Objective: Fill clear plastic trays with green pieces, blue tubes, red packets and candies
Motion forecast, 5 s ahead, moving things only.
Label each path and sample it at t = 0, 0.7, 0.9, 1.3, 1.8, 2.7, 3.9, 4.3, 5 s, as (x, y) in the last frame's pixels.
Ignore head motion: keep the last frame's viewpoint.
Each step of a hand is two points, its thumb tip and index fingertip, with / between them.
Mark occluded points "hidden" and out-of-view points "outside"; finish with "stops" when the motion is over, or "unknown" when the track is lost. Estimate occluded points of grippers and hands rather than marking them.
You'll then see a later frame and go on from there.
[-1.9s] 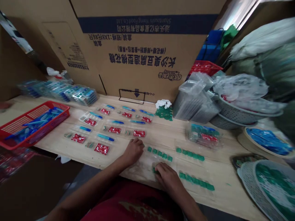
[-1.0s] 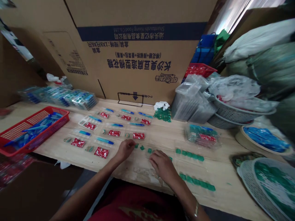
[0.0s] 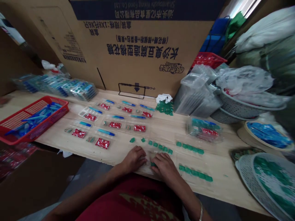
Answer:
small green piece: (133, 141) (146, 154) (145, 156) (146, 156) (146, 154) (147, 155) (149, 152) (150, 155) (154, 156)
left hand: (145, 161)/(146, 159) (147, 157)/(144, 154) (147, 160)/(146, 155) (147, 157)/(147, 154) (145, 157)/(146, 157) (147, 156)/(146, 159) (148, 156)/(148, 157) (147, 158)/(148, 161) (152, 161)/(150, 162)
right hand: (154, 166)/(152, 165) (147, 154)/(146, 155) (147, 157)/(148, 161) (148, 157)/(148, 161) (148, 157)/(148, 160) (147, 157)/(147, 159) (150, 154)/(150, 156) (151, 155)/(152, 159) (154, 159)/(154, 163)

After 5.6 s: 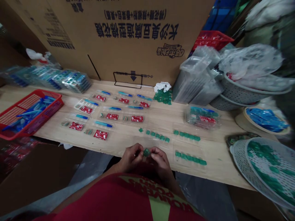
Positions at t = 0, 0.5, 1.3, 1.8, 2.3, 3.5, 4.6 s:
small green piece: (147, 152) (146, 152) (144, 152) (148, 150) (144, 152) (148, 146) hidden
small green piece: (141, 130) (141, 130) (141, 130) (141, 130) (141, 130) (141, 130) (155, 142)
left hand: (144, 153)/(142, 155) (144, 155)/(144, 155) (139, 154)/(141, 155) (148, 150)/(147, 152) (145, 154)/(144, 153) (142, 149)/(142, 148) (152, 142)/(151, 141)
right hand: (150, 154)/(149, 155) (146, 154)/(146, 157) (150, 151)/(149, 150) (149, 154)/(150, 149) (146, 155)/(144, 153) (151, 149)/(149, 147) (158, 145)/(156, 141)

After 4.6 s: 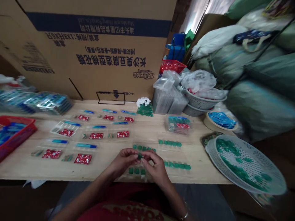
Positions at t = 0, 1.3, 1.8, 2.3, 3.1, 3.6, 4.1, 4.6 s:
small green piece: hidden hidden hidden (204, 147) (144, 161) (133, 163) (127, 166) (123, 165)
left hand: (137, 157)/(136, 156) (124, 171)/(127, 169) (125, 173)/(129, 170) (126, 174)/(128, 171) (127, 173)/(129, 169) (120, 165)/(123, 164) (126, 167)/(124, 166) (121, 163)/(121, 162)
right hand: (143, 159)/(140, 155) (170, 163)/(167, 162) (222, 158)/(223, 160) (193, 153)/(194, 150) (145, 163)/(141, 161) (134, 163)/(135, 161) (128, 167)/(128, 167) (126, 168)/(123, 169)

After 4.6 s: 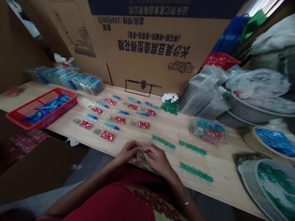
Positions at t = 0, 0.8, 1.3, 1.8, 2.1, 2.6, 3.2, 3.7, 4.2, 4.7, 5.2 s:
small green piece: hidden hidden hidden hidden hidden hidden hidden (184, 159) (145, 162) (143, 163) (137, 159)
left hand: (142, 148)/(141, 147) (140, 154)/(142, 149) (145, 156)/(144, 154) (143, 154)/(144, 147) (140, 155)/(141, 156) (136, 143)/(141, 140) (142, 153)/(144, 154) (155, 162)/(157, 159) (146, 165)/(144, 164) (146, 169)/(140, 163) (139, 163)/(134, 158)
right hand: (145, 155)/(143, 155) (146, 153)/(147, 154) (146, 157)/(145, 157) (148, 156)/(149, 158) (145, 158)/(143, 160) (141, 156)/(138, 151) (290, 191)/(282, 188) (190, 164)/(194, 164) (149, 166)/(148, 167) (148, 166)/(147, 166) (141, 166)/(139, 163)

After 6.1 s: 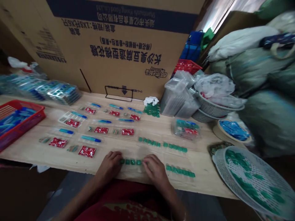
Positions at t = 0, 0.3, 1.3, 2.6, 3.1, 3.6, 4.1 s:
clear tray of green pieces: (131, 162) (133, 163) (128, 158) (122, 133) (122, 135) (122, 136) (120, 134)
left hand: (119, 166)/(124, 162) (121, 150)/(123, 144) (112, 163)/(116, 159) (113, 130)/(115, 126) (116, 128)/(118, 126) (114, 130)/(116, 128) (118, 122)/(122, 122)
right hand: (146, 164)/(144, 166) (151, 170)/(148, 170) (143, 170)/(140, 171) (129, 149)/(124, 129) (126, 151)/(124, 129) (124, 153)/(121, 130) (129, 150)/(120, 131)

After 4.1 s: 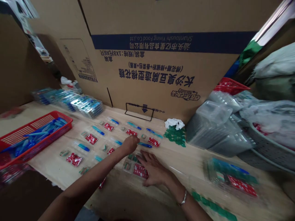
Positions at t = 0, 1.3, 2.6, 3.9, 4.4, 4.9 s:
clear tray of green pieces: (135, 161) (139, 163) (139, 163) (173, 148) stops
clear tray of green pieces: hidden (167, 178) (152, 144) (172, 147) stops
clear tray of green pieces: outside outside outside outside outside (184, 218)
clear tray with red packet and blue tube: (93, 169) (93, 169) (93, 169) (93, 169) (107, 183) (137, 181)
clear tray with red packet: (137, 169) (137, 169) (137, 169) (173, 152) (173, 155) (173, 155)
blue tube: (145, 145) (139, 123) stops
left hand: (134, 144)/(139, 145) (160, 190)/(166, 176) (143, 149)/(145, 144) (161, 161)/(164, 147) (117, 203)/(120, 194) (162, 214)/(166, 205)
right hand: (144, 188)/(136, 157) (178, 186)/(167, 173) (158, 158)/(155, 139) (218, 214)/(212, 202) outside outside

